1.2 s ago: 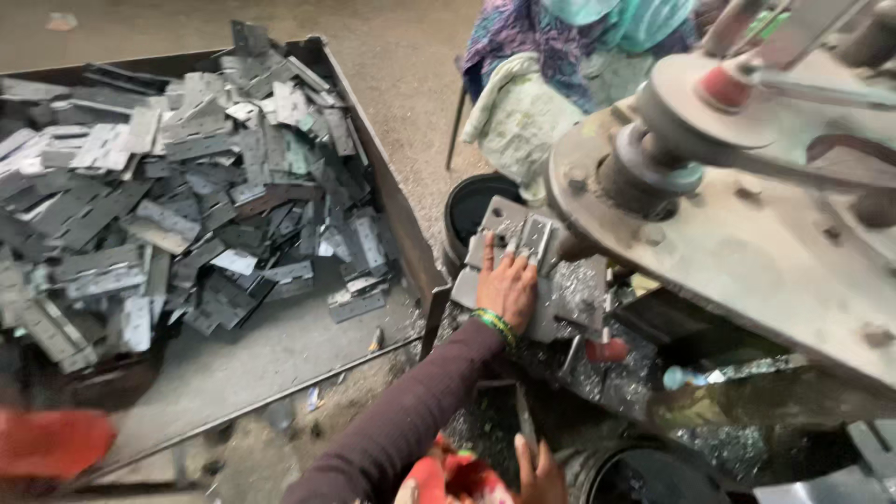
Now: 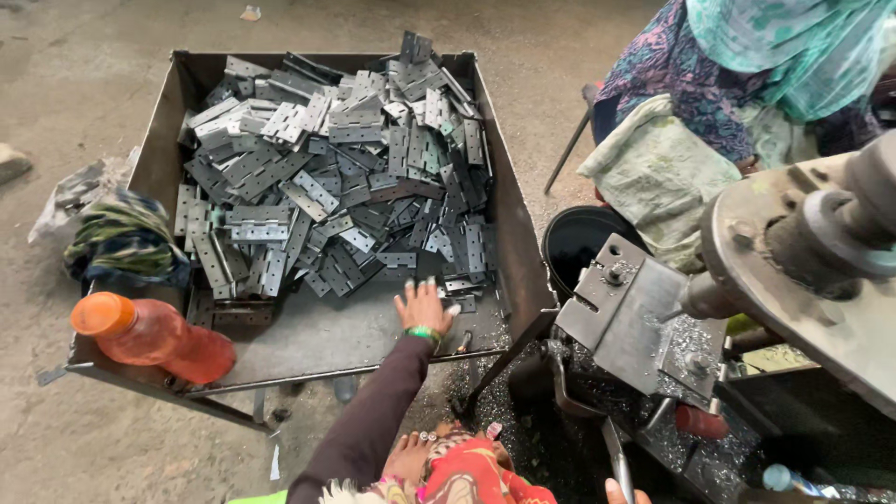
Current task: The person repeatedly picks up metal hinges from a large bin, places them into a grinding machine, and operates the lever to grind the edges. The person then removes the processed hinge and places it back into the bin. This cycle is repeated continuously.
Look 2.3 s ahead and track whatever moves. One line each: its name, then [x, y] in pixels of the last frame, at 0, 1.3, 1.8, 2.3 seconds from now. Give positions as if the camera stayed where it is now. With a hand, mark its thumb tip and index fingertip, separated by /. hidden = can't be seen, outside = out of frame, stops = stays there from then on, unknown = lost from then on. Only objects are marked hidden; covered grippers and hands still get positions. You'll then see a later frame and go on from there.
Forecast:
steel hinge: [459, 301] [379, 331] [452, 352] [636, 369]
left hand: [457, 306]/[435, 268] [383, 335]/[373, 307] [438, 357]/[461, 340] [618, 404]/[634, 358]

